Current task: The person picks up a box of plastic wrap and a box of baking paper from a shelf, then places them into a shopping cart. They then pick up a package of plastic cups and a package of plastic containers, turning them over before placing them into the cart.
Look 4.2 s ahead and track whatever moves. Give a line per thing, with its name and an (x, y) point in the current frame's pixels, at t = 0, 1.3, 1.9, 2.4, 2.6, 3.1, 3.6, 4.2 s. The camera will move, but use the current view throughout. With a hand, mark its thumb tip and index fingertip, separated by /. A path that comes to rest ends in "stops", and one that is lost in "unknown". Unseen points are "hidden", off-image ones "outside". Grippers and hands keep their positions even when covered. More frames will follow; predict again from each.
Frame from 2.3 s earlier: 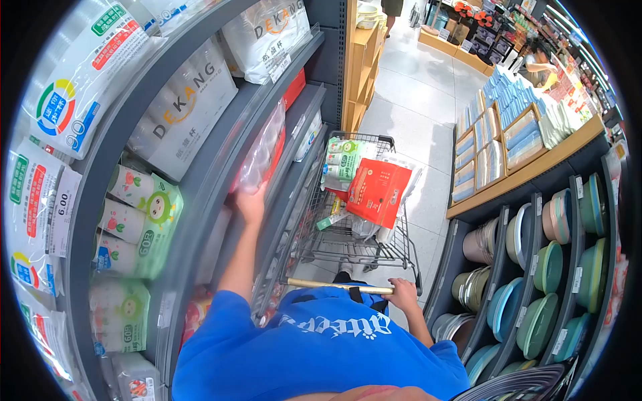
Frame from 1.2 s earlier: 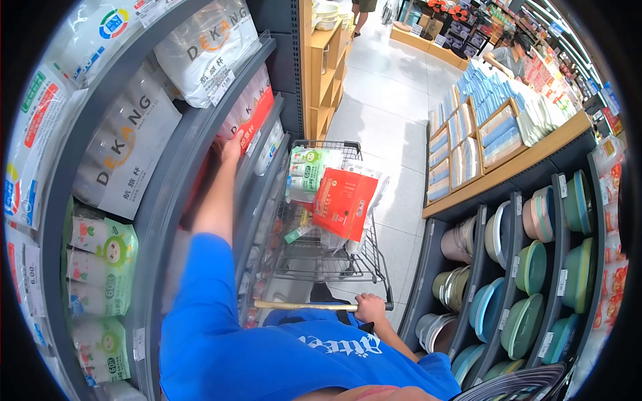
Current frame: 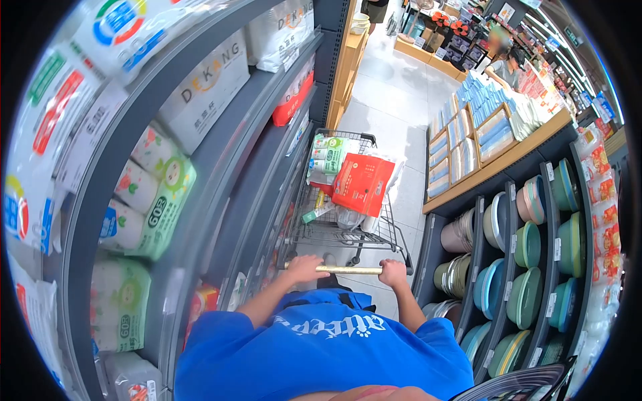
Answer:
metal shopping cart: (349, 206) (345, 269) (347, 292) (343, 305) (340, 312) (327, 336) (317, 357) (306, 380)
left hand: (327, 275)/(320, 264) (281, 319)/(280, 316) (288, 346)/(285, 339) (286, 367)/(284, 355) (284, 375)/(283, 361) (277, 392)/(278, 378) (268, 400)/(273, 392) outside
right hand: (383, 271)/(382, 267) (362, 329)/(367, 325) (365, 353)/(367, 349) (359, 367)/(361, 363) (357, 373)/(359, 369) (348, 394)/(349, 389) outside outside

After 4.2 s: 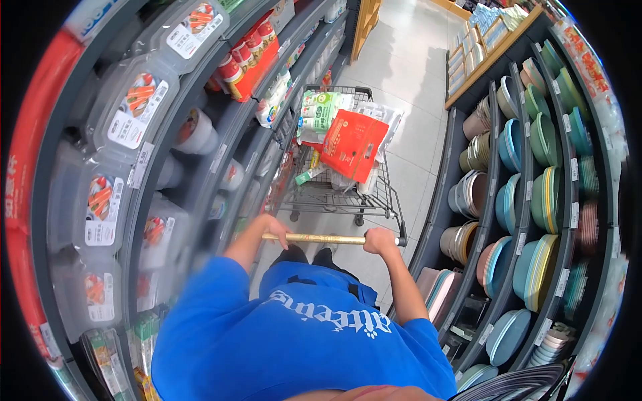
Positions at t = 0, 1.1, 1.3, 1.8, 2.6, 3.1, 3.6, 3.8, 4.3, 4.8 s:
metal shopping cart: (343, 165) (301, 245) (292, 253) (279, 278) (278, 286) (273, 297) (252, 307) stops
white and green plastic wrap box: (310, 174) (310, 174) (310, 174) (310, 174) (277, 246) (255, 290) (233, 375) (224, 388) (180, 387) (166, 389)
left hand: (285, 249)/(294, 240) (248, 328)/(263, 311) (236, 335)/(250, 318) (228, 341)/(230, 329) (237, 350)/(237, 336) (224, 353)/(227, 342) (165, 378)/(178, 359) outside/(166, 383) outside outside
right hand: (371, 243)/(370, 242) (325, 330)/(324, 326) (301, 343)/(305, 334) (245, 285)/(245, 275) (253, 256)/(259, 251) (252, 309)/(254, 310) outside outside outside outside/(143, 399)

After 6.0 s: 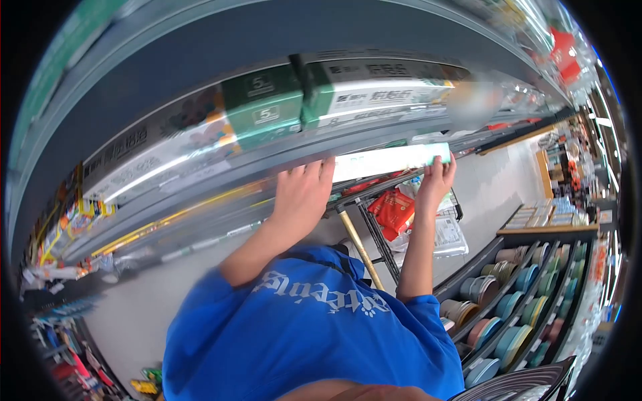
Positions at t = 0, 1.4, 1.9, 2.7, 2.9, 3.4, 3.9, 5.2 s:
metal shopping cart: (401, 223) (401, 223) (401, 223) (401, 223) (402, 227) (409, 229) (417, 230) (444, 219)
white and green plastic wrap box: (376, 162) (357, 154) (356, 153) (357, 157) (357, 157) (357, 157) hidden hidden
left hand: (325, 186)/(328, 157) (308, 167)/(306, 152) (308, 166)/(304, 150) (331, 253)/(343, 224) (341, 252)/(356, 225) (349, 238)/(362, 224) (349, 239)/(355, 236) (402, 222)/(399, 229)
right hand: (440, 157)/(447, 150) (413, 133)/(418, 131) (410, 132)/(416, 130) (380, 283)/(402, 271) (382, 308)/(394, 300) (390, 304)/(393, 305) (406, 299)/(409, 298) (442, 276)/(442, 277)

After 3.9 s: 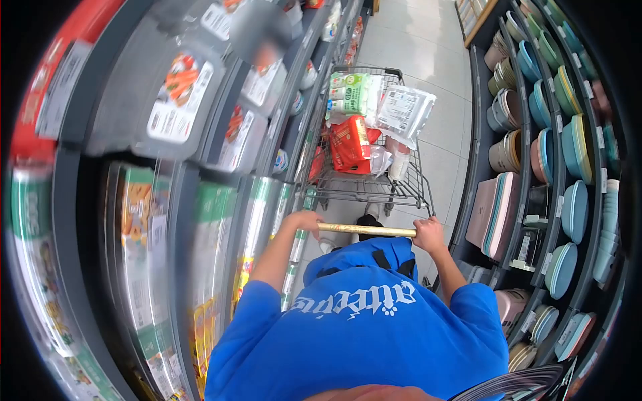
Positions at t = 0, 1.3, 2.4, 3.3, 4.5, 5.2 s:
metal shopping cart: (369, 150) (391, 92) (399, 30) (398, 6) outside outside
white and clear pack of plastic cups: (404, 112) (404, 112) (404, 112) (404, 112) (404, 112) (414, 1)
left hand: (315, 239)/(322, 225) (342, 170)/(354, 169) (376, 66)/(381, 64) (373, 25)/(375, 24) outside (381, 1)/(383, 3)
right hand: (417, 234)/(419, 231) (439, 166)/(440, 165) (454, 80)/(454, 79) (434, 30)/(434, 32) (434, 18)/(428, 22) (419, 0)/(429, 4)

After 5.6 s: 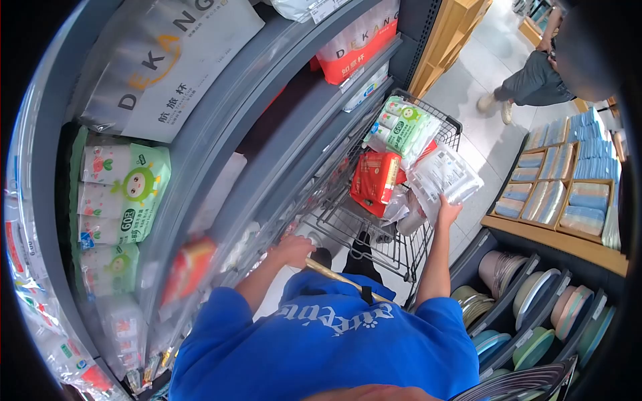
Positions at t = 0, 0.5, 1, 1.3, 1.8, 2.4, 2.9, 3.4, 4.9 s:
metal shopping cart: (389, 195) (395, 201) (395, 201) (395, 201) (395, 201) (395, 201) (395, 201) (395, 201) (366, 263)
white and clear pack of plastic cups: (442, 178) (370, 225) (309, 211) (316, 220) (351, 209) (317, 142) (323, 135) (318, 139) (318, 139)
left hand: (302, 261)/(312, 252) (317, 240)/(313, 210) (265, 237)/(271, 213) (278, 231)/(287, 215) (314, 214)/(316, 199) (308, 164)/(295, 164) (308, 156)/(297, 158) (271, 194)/(286, 190) (302, 286)/(297, 280)
right hand: (442, 195)/(457, 200) (406, 257)/(399, 247) (406, 244)/(386, 238) (380, 252)/(375, 235) (384, 245)/(386, 229) (382, 257)/(388, 246) (406, 269)/(415, 258) (449, 277)/(439, 276) (351, 317)/(360, 311)

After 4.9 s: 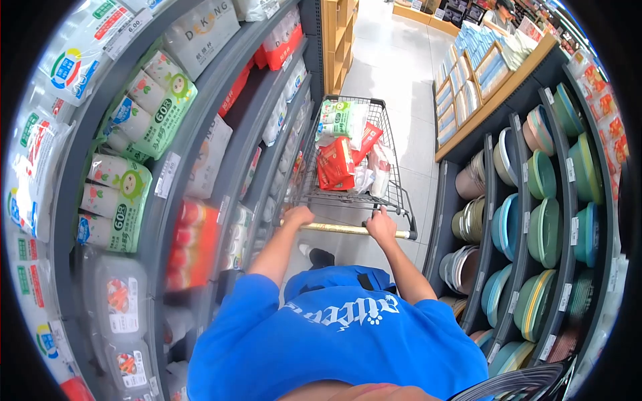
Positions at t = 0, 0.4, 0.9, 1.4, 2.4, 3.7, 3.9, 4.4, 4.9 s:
metal shopping cart: (353, 168) (362, 186) (354, 206) (319, 232) (291, 293) (276, 357) (268, 363) (265, 372) (269, 389)
left hand: (311, 217)/(305, 219) (331, 250)/(318, 253) (318, 259)/(310, 258) (292, 276)/(293, 285) (230, 315)/(239, 309) (231, 370)/(240, 361) (230, 375)/(240, 367) (226, 381)/(235, 375) (230, 395)/(239, 391)
right hand: (370, 221)/(374, 216) (379, 239)/(386, 227) (375, 255)/(380, 247) (351, 274)/(357, 274) (347, 337)/(340, 329) (337, 394)/(329, 388) (328, 399)/(319, 391) (309, 396)/(300, 395) outside

